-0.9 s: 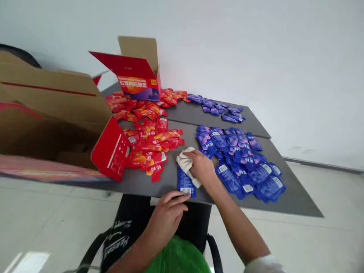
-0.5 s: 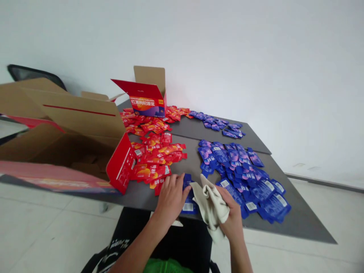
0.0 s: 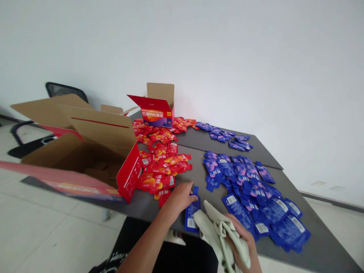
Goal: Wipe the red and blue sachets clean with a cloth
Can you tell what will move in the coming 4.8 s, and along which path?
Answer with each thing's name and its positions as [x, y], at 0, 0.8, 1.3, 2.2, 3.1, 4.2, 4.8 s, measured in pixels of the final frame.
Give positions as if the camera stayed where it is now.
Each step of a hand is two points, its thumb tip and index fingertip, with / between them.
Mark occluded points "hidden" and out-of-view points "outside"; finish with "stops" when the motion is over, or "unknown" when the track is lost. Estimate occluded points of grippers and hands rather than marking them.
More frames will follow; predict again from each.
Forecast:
off-white cloth: [222, 239] [226, 243] [195, 217] [207, 192] [199, 206] [193, 219] [189, 221]
blue sachet: [193, 211] [197, 206] [201, 199] [196, 206] [191, 208] [201, 200] [200, 200]
left hand: [195, 197]/[194, 189] [186, 226]/[196, 219] [186, 235]/[196, 233] [184, 231]/[195, 230] [186, 231]/[195, 231] stops
right hand: [223, 229]/[219, 219] [231, 237]/[223, 232] [199, 216]/[189, 203] [211, 195]/[203, 182] [203, 211]/[193, 196] [198, 221]/[187, 207] [195, 223]/[185, 208]

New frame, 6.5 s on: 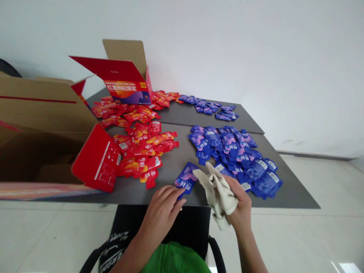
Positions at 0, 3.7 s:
left hand: [183, 201]/[186, 190] [194, 145]/[196, 137]

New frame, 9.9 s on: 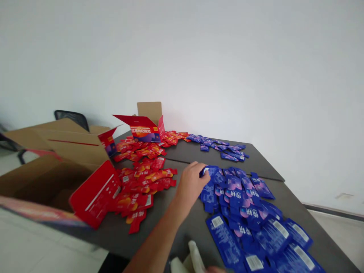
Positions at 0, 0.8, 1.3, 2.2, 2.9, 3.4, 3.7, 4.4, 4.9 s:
off-white cloth: hidden outside [187, 267] [176, 240] [183, 220] [177, 232] [178, 234] [167, 262] [170, 255]
blue sachet: [205, 173] [177, 236] [170, 237] [168, 246] [172, 245] [168, 249] [168, 247] [178, 224] [179, 222]
left hand: [204, 172]/[207, 172] [175, 265]/[184, 255] outside outside outside outside outside outside outside

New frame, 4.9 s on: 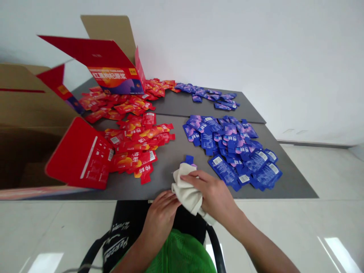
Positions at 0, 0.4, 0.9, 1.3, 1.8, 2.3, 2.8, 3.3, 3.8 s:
off-white cloth: [187, 190] [192, 161] [190, 165] [186, 197] [205, 170] [224, 205] [227, 206] [226, 195] [187, 173]
blue sachet: [188, 167] [186, 181] [185, 183] [188, 168] [186, 180] [190, 174] [193, 163] [187, 170] [185, 174]
left hand: [178, 202]/[187, 202] [177, 202]/[187, 200] [176, 201]/[187, 200] [177, 202]/[186, 204] [183, 199]/[187, 191] [195, 171]/[187, 156] [200, 163]/[201, 164] [183, 206]/[188, 191] [180, 199]/[188, 193]
right hand: [195, 189]/[181, 177] [197, 162]/[188, 152] [194, 165]/[184, 156] [194, 198]/[179, 185] [205, 163]/[201, 152] [224, 200]/[218, 195] [226, 202]/[221, 193] [227, 188]/[224, 179] [191, 175]/[178, 167]

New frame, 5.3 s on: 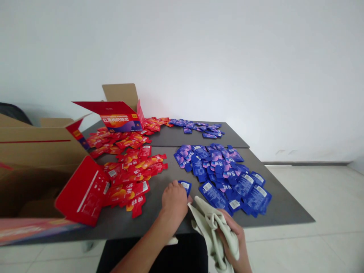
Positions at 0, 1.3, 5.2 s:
off-white cloth: [213, 230] [211, 241] hidden
left hand: [187, 195]/[182, 190] [240, 164]/[230, 151] [162, 122]/[159, 120]
right hand: [215, 223]/[211, 211] [218, 243]/[207, 231] unknown

